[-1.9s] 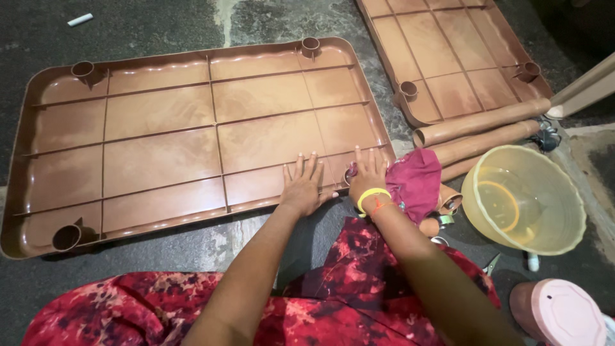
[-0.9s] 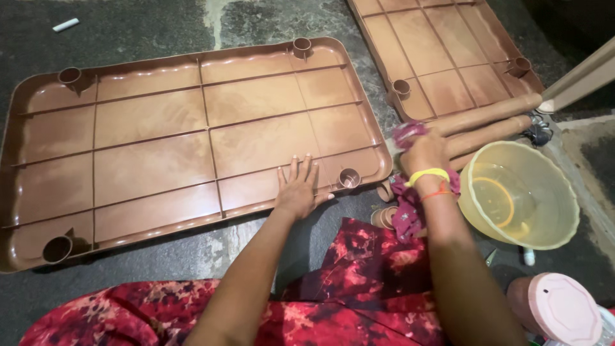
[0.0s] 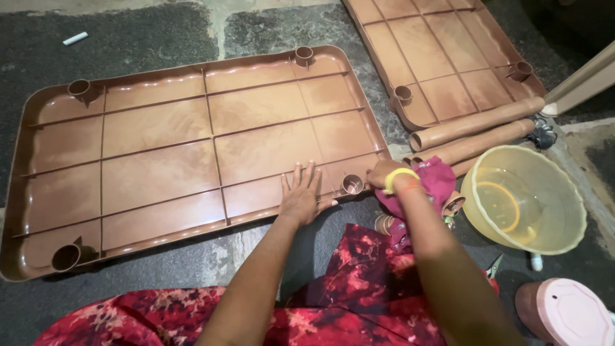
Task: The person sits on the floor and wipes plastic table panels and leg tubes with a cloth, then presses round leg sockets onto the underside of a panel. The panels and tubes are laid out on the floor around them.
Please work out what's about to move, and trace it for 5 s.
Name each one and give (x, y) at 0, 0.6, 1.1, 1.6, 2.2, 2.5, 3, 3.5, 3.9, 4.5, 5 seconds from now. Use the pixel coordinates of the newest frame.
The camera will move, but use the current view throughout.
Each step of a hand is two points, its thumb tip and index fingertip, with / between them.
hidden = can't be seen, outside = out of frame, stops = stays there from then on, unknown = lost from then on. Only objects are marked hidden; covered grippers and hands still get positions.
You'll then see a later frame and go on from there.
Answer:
magenta floral cloth: (431, 183) (414, 167) (409, 167) (406, 162) (408, 163) (406, 163) (409, 163) (408, 161) (395, 159) (397, 164) (406, 173)
left hand: (337, 203)/(318, 168) (316, 160)/(302, 139) (313, 160)/(299, 136) (311, 160)/(298, 137) stops
right hand: (370, 177)/(376, 179) (362, 116)/(364, 106) (359, 125)/(362, 116) (354, 124)/(350, 120) (356, 121)/(354, 113) (354, 123)/(355, 114) (354, 123)/(356, 116) (354, 119)/(352, 117) (330, 134)/(322, 131) (334, 156)/(332, 161) (368, 155)/(361, 145)

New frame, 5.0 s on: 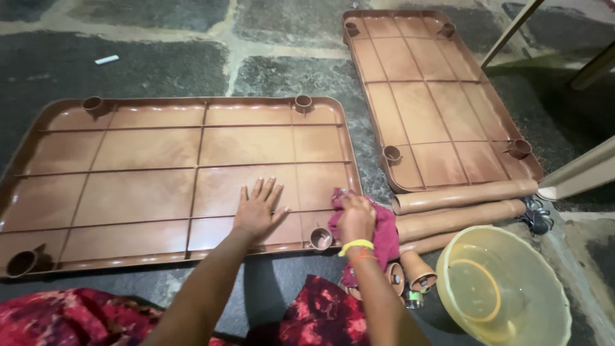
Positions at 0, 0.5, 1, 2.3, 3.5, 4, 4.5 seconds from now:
magenta floral cloth: (381, 234) (362, 257) (207, 258) (283, 249) (287, 212) (256, 228) (215, 214)
left hand: (287, 209)/(279, 183) (226, 239)/(219, 208) (182, 220)/(175, 196) (196, 210)/(195, 187) (194, 217)/(189, 184) (174, 205)/(172, 179) (90, 207)/(74, 192)
right hand: (346, 208)/(341, 198) (427, 203)/(402, 168) (196, 205)/(185, 184) (295, 187)/(298, 173) (248, 187)/(259, 165) (210, 205)/(207, 201) (143, 220)/(161, 181)

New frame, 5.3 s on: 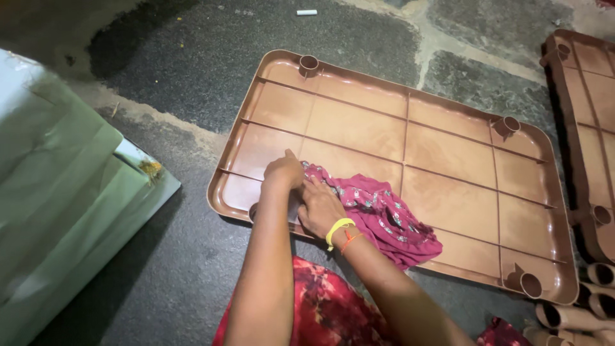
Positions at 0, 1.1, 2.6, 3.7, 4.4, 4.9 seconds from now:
magenta floral cloth: (380, 216) (415, 225) (306, 173) (337, 222) (305, 164) (303, 163)
left hand: (296, 174)/(284, 154) (292, 175)/(283, 155) (205, 138)/(202, 140) (281, 116)/(259, 106) (228, 102)/(237, 110) (257, 104)/(263, 112)
right hand: (302, 207)/(302, 184) (370, 195)/(376, 190) (245, 135)/(238, 121) (303, 153)/(293, 148) (259, 87)/(256, 86) (285, 80)/(276, 77)

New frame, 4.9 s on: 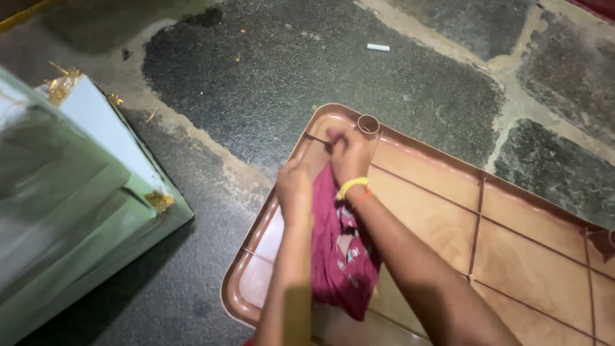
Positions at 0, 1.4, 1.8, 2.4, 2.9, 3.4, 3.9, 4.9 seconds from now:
magenta floral cloth: (341, 245) (375, 219) (366, 210) (371, 209) (414, 262) (415, 250) (392, 258) (414, 248)
left hand: (302, 167)/(306, 173) (380, 207)/(359, 183) (390, 223)/(360, 183) (388, 223)/(362, 187) (400, 215)/(383, 186) (377, 223)/(359, 190) (376, 224)/(360, 191) (371, 218)/(358, 190)
right hand: (340, 142)/(330, 137) (397, 151)/(391, 142) (391, 151)/(387, 143) (393, 157)/(388, 147) (444, 177)/(451, 173) (455, 187)/(462, 173) (400, 172)/(414, 155) (445, 176)/(463, 174)

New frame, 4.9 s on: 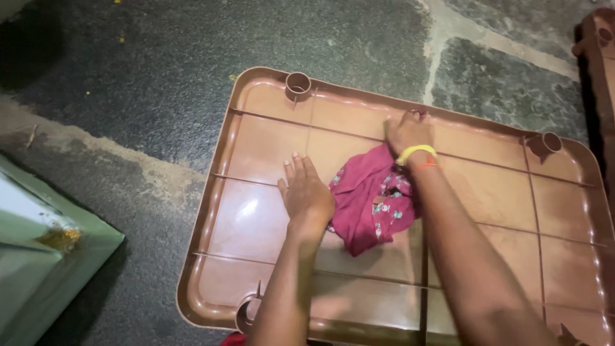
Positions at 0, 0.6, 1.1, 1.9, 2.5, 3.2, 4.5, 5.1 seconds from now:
magenta floral cloth: (372, 200) (342, 197) (394, 167) (424, 194) (421, 221) (478, 283) (468, 286) (479, 265)
left hand: (321, 184)/(302, 156) (322, 185)/(303, 157) (323, 184)/(303, 155) (310, 190)/(296, 157) (306, 190)/(296, 157) (404, 221)/(391, 192) (407, 219)/(392, 191) (454, 204)/(434, 175)
right hand: (389, 119)/(408, 114) (320, 85)/(312, 79) (436, 107)/(437, 105) (484, 189)/(480, 164) (466, 251)/(459, 244) (435, 243)/(429, 218) (505, 229)/(505, 220) (533, 196)/(536, 190)

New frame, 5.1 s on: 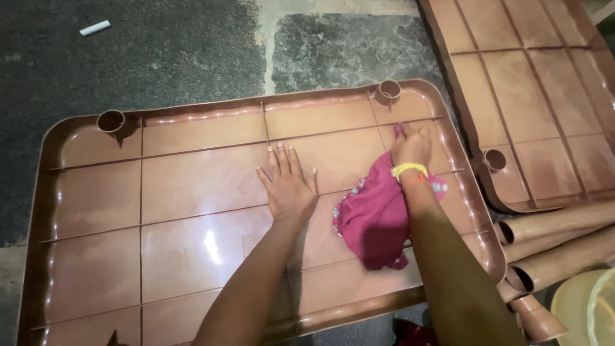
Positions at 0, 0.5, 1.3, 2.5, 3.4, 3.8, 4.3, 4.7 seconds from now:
magenta floral cloth: (377, 213) (374, 226) (396, 198) (382, 183) (401, 167) (405, 164) (406, 167) (408, 168)
right hand: (399, 131)/(400, 125) (387, 156)/(385, 153) (429, 135)/(432, 134) (371, 97)/(371, 90) (367, 114)/(368, 104) (364, 103)/(366, 97) (361, 104)/(367, 105) (360, 107)/(365, 102)

